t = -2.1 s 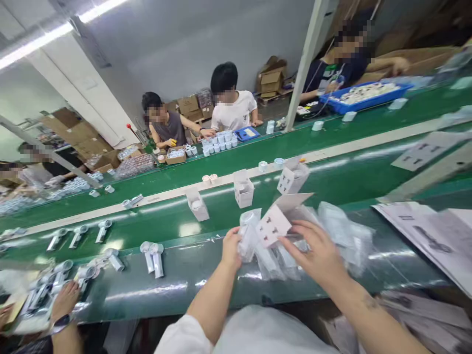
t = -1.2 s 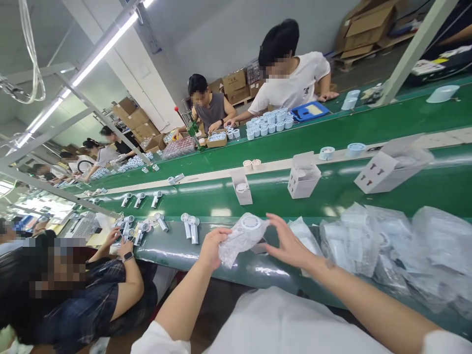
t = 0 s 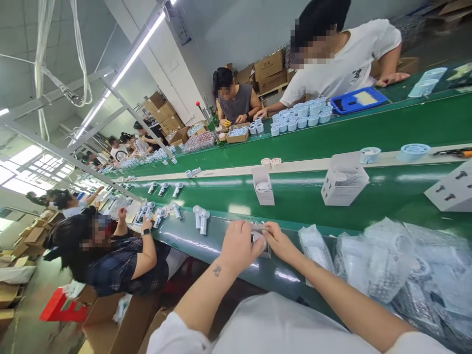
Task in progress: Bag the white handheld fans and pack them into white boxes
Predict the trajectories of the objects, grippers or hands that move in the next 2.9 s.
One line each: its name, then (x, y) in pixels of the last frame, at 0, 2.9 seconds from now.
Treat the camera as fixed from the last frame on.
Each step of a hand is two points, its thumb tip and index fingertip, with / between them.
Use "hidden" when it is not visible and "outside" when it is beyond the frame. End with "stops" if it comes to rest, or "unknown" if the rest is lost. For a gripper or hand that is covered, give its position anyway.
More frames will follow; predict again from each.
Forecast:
white fan box: (261, 242) (223, 181)
bagged white handheld fan: (257, 239) (222, 179)
left hand: (265, 245)/(259, 234) (241, 223)/(242, 214)
right hand: (262, 230)/(261, 228) (274, 243)/(273, 220)

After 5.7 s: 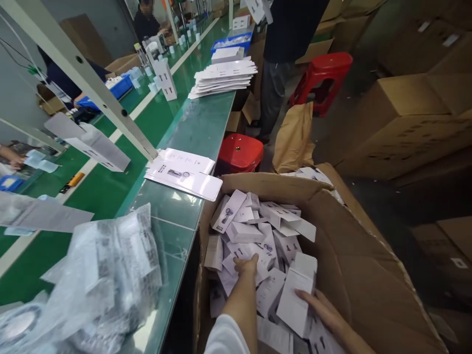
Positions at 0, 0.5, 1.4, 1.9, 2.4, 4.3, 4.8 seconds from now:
white fan box: (297, 293) (253, 271) (24, 156) hidden hidden hidden hidden
white fan box: (249, 260) (224, 249) (152, 217) (152, 210) (152, 210) hidden hidden

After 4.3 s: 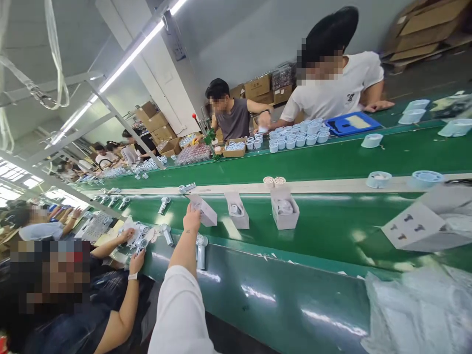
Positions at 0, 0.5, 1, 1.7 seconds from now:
white fan box: (204, 210) (210, 211) (219, 211) (219, 211)
white fan box: hidden hidden outside (353, 309)
bagged white handheld fan: hidden hidden (411, 302) (311, 291)

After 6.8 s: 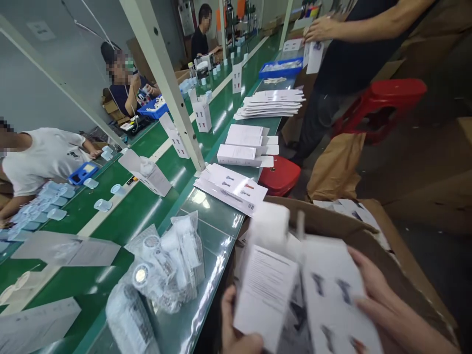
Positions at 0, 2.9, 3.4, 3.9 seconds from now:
bunch of white fan boxes: (299, 290) (381, 327) outside outside
left hand: (243, 316)/(224, 283) (349, 320)/(334, 293) unknown

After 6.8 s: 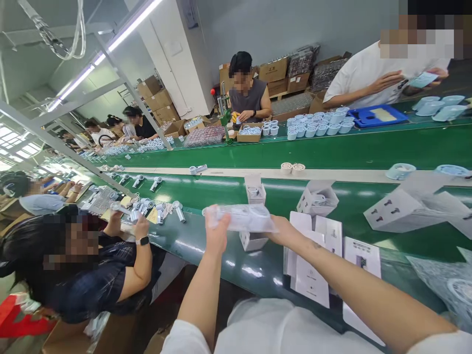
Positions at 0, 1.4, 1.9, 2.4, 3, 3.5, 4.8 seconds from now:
white fan box: (254, 236) (225, 185) (243, 188) stops
white fan box: (310, 264) (326, 271) (431, 345) outside (469, 337) (442, 318) (452, 310)
left hand: (226, 217)/(217, 208) (223, 191)/(224, 191) (264, 204)/(264, 203) outside outside outside/(461, 265) outside/(455, 289)
right hand: (265, 230)/(264, 231) (308, 248)/(318, 232) unknown

